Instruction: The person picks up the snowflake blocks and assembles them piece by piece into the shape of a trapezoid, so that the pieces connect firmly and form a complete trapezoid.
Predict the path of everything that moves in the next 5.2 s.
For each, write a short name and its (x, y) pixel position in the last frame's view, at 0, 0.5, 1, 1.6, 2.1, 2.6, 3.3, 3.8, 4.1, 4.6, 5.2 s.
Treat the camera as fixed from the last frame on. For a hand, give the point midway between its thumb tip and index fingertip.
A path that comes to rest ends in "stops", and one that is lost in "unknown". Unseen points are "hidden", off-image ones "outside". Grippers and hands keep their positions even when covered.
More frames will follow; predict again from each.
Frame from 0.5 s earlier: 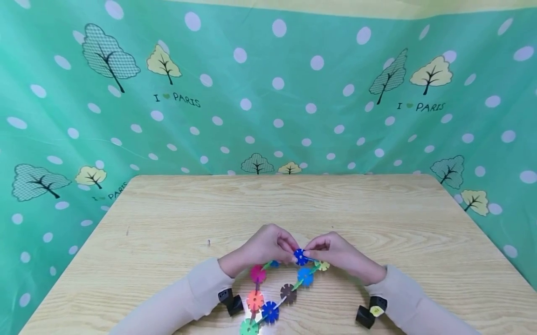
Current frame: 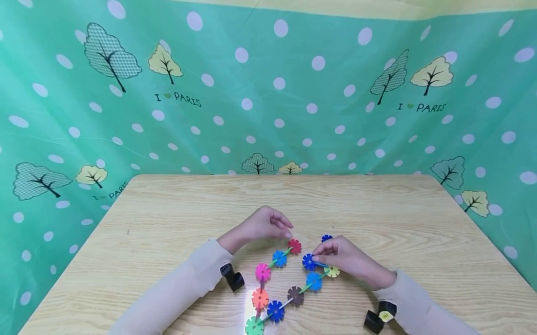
multicolored snowflake block assembly: (295, 295) (309, 301) (308, 302) (309, 300) (306, 295) (299, 286) stops
dark blue snowflake block: (327, 239) (327, 239) (328, 240) (321, 237) (300, 230) (292, 226) (294, 243) (297, 245) (298, 246) (301, 248) (300, 251)
left hand: (287, 235) (312, 234) (326, 239) (319, 240) (297, 231) (288, 228) (288, 244) (291, 249) stops
right hand: (309, 261) (316, 266) (315, 266) (317, 263) (314, 256) (309, 249) (308, 247) (308, 248) (306, 249) stops

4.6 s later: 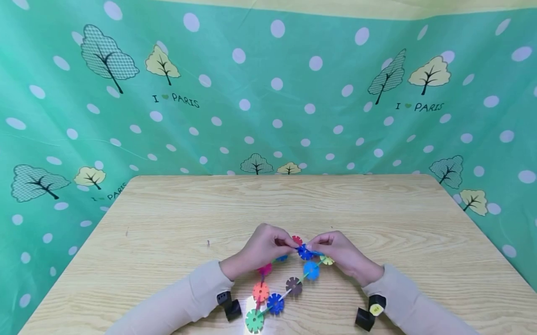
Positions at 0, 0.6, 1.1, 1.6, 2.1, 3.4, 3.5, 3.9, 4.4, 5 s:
multicolored snowflake block assembly: (294, 286) (294, 287) (295, 289) (299, 292) (295, 294) (297, 299) (297, 299) (299, 301) (291, 302) (286, 292)
dark blue snowflake block: (299, 248) (298, 251) (299, 252) (300, 254) (298, 256) (299, 255) (298, 256) (298, 257) (299, 260) (298, 253)
left hand: (293, 252) (290, 249) (290, 237) (292, 243) (288, 243) (281, 250) (281, 251) (284, 253) (287, 255) (284, 241)
right hand: (303, 251) (304, 252) (306, 254) (304, 255) (294, 261) (295, 261) (294, 261) (293, 263) (294, 268) (294, 258)

